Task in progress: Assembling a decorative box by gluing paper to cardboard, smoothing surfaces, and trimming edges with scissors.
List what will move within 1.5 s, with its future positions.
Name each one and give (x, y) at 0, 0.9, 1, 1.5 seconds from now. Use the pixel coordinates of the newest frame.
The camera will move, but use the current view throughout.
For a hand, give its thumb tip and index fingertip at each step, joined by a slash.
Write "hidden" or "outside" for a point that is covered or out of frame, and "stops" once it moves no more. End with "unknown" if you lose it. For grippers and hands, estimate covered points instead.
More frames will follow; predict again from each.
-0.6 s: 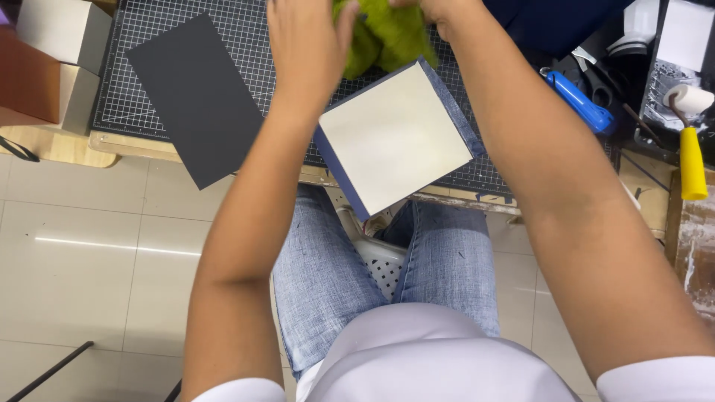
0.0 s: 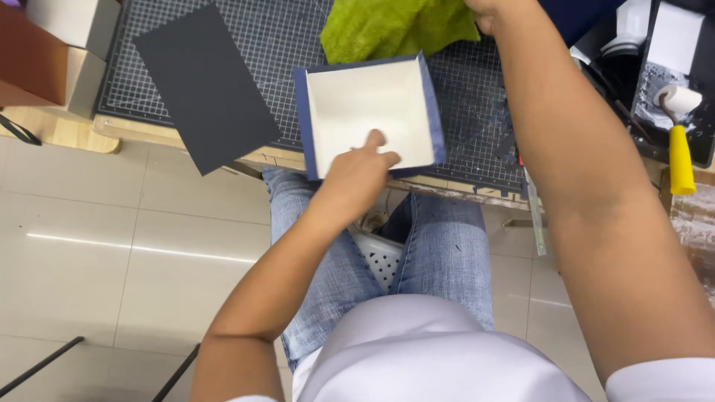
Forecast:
navy blue box with cream lining: (370, 117) (346, 143) stops
green cloth: (393, 25) (415, 44) (412, 45) (414, 64)
left hand: (383, 178)/(394, 167) (360, 215)/(364, 194) (363, 216)/(367, 196) (367, 221)/(369, 198)
right hand: (416, 24)/(425, 8) (416, 91)/(399, 75) (408, 95)/(393, 80) (400, 116)/(388, 117)

